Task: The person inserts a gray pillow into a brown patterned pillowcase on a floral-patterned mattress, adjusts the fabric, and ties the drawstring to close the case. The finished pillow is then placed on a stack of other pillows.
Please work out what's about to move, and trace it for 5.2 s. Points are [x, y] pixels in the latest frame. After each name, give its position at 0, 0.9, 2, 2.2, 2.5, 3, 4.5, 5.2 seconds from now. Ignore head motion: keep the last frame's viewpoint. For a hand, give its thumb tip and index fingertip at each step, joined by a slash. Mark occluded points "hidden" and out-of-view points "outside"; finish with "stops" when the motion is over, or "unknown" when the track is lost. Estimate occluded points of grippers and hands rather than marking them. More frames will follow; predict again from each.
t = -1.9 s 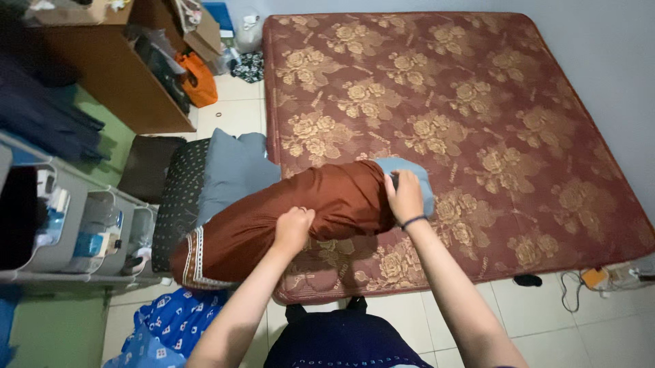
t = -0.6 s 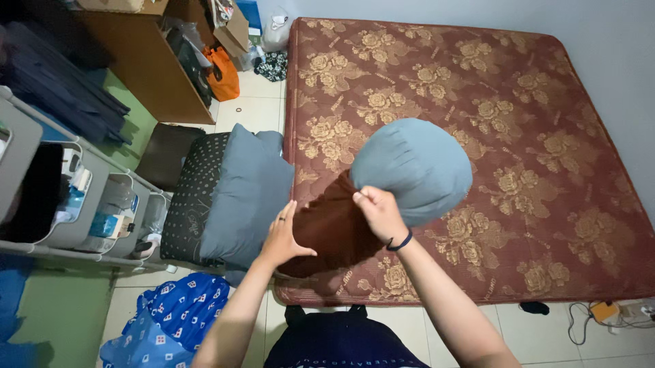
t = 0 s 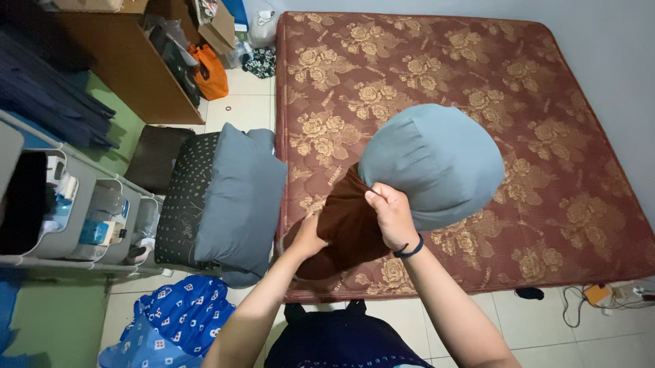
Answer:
gray bolster pillow: [433, 164] [427, 150] [511, 279] [509, 288] [481, 290] [462, 287] [439, 182] [438, 183]
brown patterned drawstring pillowcase: [345, 230] [300, 223] [371, 226] [372, 223] [354, 206] [323, 211] [332, 224] [332, 248]
left hand: [333, 240]/[328, 208] [321, 221]/[322, 217] [387, 240]/[391, 236] [387, 240]/[389, 236] [382, 233]/[379, 234] [355, 232]/[354, 233] [329, 261]/[320, 230] [339, 252]/[334, 218]
right hand: [368, 194]/[380, 207] [404, 167]/[413, 179] [530, 310]/[512, 325] [517, 327]/[506, 335] [512, 309]/[512, 311] [405, 232]/[424, 246] [380, 201]/[383, 212] [388, 213]/[387, 224]

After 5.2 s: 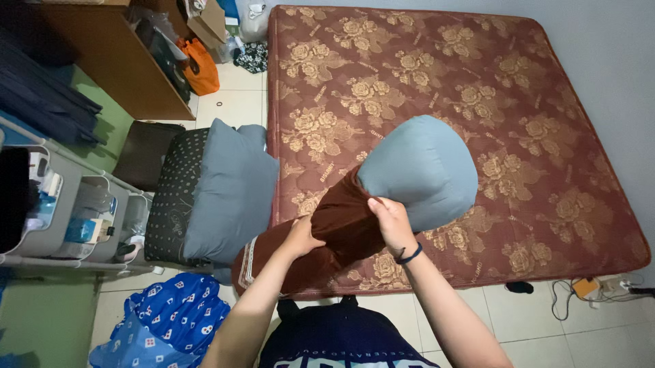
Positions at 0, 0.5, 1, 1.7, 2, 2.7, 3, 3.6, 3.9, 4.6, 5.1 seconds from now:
gray bolster pillow: [422, 172] [417, 166] [402, 180] [395, 187] [397, 185] [395, 174] [433, 228] [453, 195] [448, 174] [374, 164] [359, 152]
brown patterned drawstring pillowcase: [317, 237] [294, 233] [263, 233] [266, 241] [271, 240] [284, 224] [292, 231] [322, 219] [337, 211] [327, 239] [325, 220]
left hand: [325, 242]/[321, 208] [317, 232]/[314, 227] [294, 233]/[297, 229] [284, 247]/[285, 238] [286, 248]/[287, 238] [296, 237]/[295, 237] [307, 242]/[306, 243] [306, 256]/[308, 252] [316, 260]/[311, 256] [347, 217]/[344, 199] [335, 194]/[316, 185]
right hand: [372, 201]/[371, 212] [379, 184]/[390, 204] [381, 189]/[387, 198] [405, 194]/[412, 206] [415, 193]/[421, 208] [398, 169]/[410, 178] [377, 194]/[397, 191] [411, 160]/[407, 167] [402, 163]/[403, 172] [355, 218]/[366, 216] [379, 195]/[401, 188]

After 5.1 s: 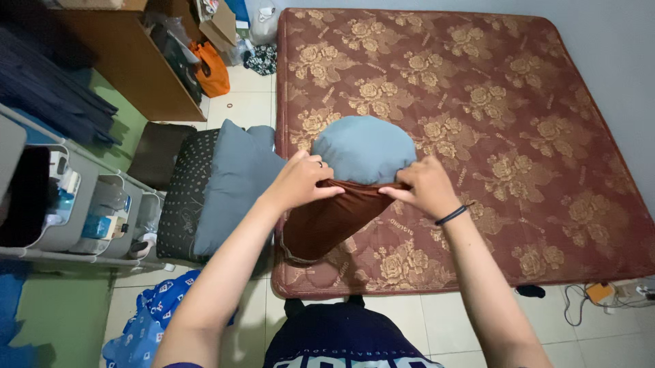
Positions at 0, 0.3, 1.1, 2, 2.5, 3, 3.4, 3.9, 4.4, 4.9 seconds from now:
gray bolster pillow: [363, 150] [352, 128] [341, 110] [346, 129] [353, 142] [360, 151] [366, 171] [362, 163] [357, 185] [343, 178]
brown patterned drawstring pillowcase: [330, 217] [327, 203] [334, 194] [330, 206] [336, 208] [341, 211] [342, 220] [343, 217] [344, 231] [343, 226]
left hand: [340, 192]/[321, 183] [327, 164]/[310, 158] [321, 144]/[310, 144] [337, 161]/[327, 151] [326, 185]/[312, 169] [320, 176]/[311, 171] [331, 188]/[315, 182] [323, 173]/[308, 179] [328, 162]/[319, 155] [299, 151]/[297, 140]
right hand: [383, 193]/[406, 186] [384, 163]/[402, 152] [375, 142]/[385, 138] [357, 173]/[367, 164] [383, 181]/[390, 175] [406, 158]/[418, 169] [396, 163]/[387, 161] [394, 146]/[407, 155] [380, 144]/[391, 153] [392, 138]/[406, 150]

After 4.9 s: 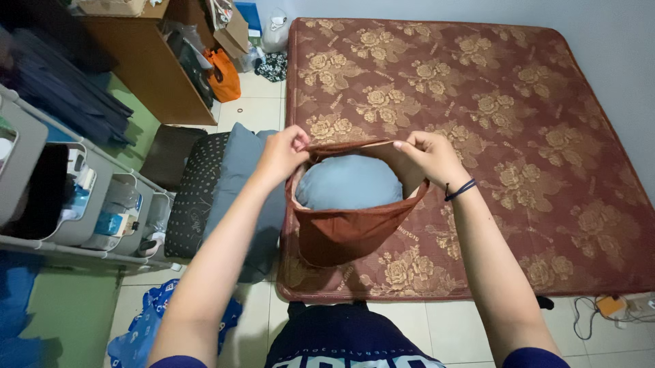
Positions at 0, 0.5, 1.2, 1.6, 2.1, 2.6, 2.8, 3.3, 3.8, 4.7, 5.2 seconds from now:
gray bolster pillow: [349, 183] [353, 188] [357, 178] [363, 177] [359, 181] [363, 202] [370, 215] [374, 207] [379, 187] [354, 177] [360, 180]
brown patterned drawstring pillowcase: [348, 230] [349, 235] [348, 229] [350, 227] [350, 231] [344, 246] [334, 242] [345, 237] [359, 220] [350, 224] [353, 226]
left hand: [306, 155]/[304, 145] [313, 144]/[321, 148] [307, 162]/[316, 139] [318, 163]/[335, 155] [318, 131]/[319, 127] [329, 109]/[330, 109] [337, 107]/[339, 107] [290, 86]/[292, 86] [224, 99]/[227, 101] [338, 188]/[334, 169] [371, 201]/[359, 190]
right hand: [397, 144]/[411, 157] [399, 138]/[407, 152] [405, 134]/[411, 149] [398, 138]/[406, 152] [398, 137]/[405, 152] [367, 139]/[353, 134] [344, 141]/[327, 138] [331, 151]/[335, 163] [351, 163]/[350, 172] [344, 156]/[341, 160] [342, 154]/[341, 162]

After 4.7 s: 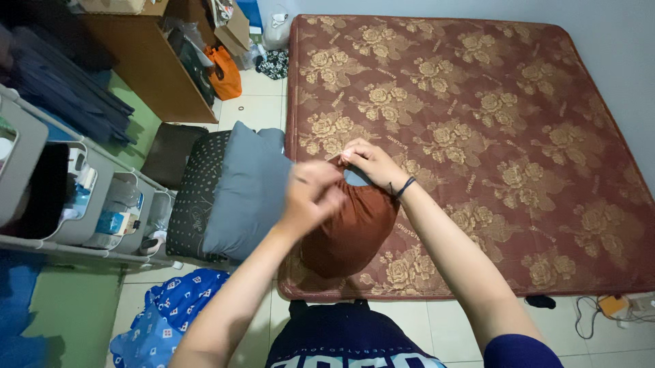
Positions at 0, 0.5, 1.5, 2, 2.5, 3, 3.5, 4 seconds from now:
gray bolster pillow: [355, 178] [361, 181] [353, 177] [354, 181] [357, 179] [359, 188] [350, 191] [346, 183]
left hand: [340, 189]/[335, 170] [372, 202]/[360, 191] [343, 149]/[343, 143] [342, 144]/[342, 142] [349, 148]/[351, 146] [352, 170]/[357, 166] [350, 173]/[347, 175] [338, 153]/[345, 164]
right hand: [346, 157]/[343, 160] [343, 155]/[343, 163] [357, 136]/[351, 141] [359, 131]/[352, 131] [353, 130]/[348, 125] [353, 131]/[349, 129] [362, 129]/[356, 131] [372, 134]/[364, 135]

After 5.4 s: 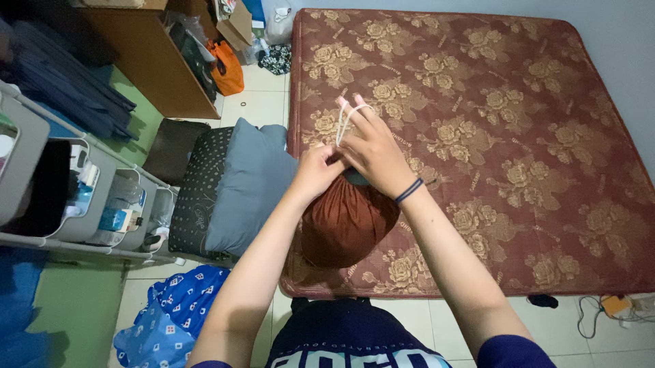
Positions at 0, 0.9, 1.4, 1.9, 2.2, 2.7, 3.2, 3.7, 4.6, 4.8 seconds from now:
left hand: [347, 159]/[346, 150] [341, 150]/[347, 157] [345, 153]/[346, 155] [343, 152]/[343, 154] [343, 159]/[343, 160] [341, 152]/[345, 157] [341, 149]/[343, 153] [340, 153]/[339, 156] [340, 159]/[341, 164] [340, 163]/[340, 166]
right hand: [340, 152]/[342, 141] [354, 158]/[348, 155] [355, 155]/[353, 158] [352, 153]/[351, 154] [350, 155]/[349, 155] [348, 162]/[350, 156] [350, 156]/[353, 154] [360, 141]/[360, 142] [364, 128]/[365, 131] [369, 132]/[377, 139]

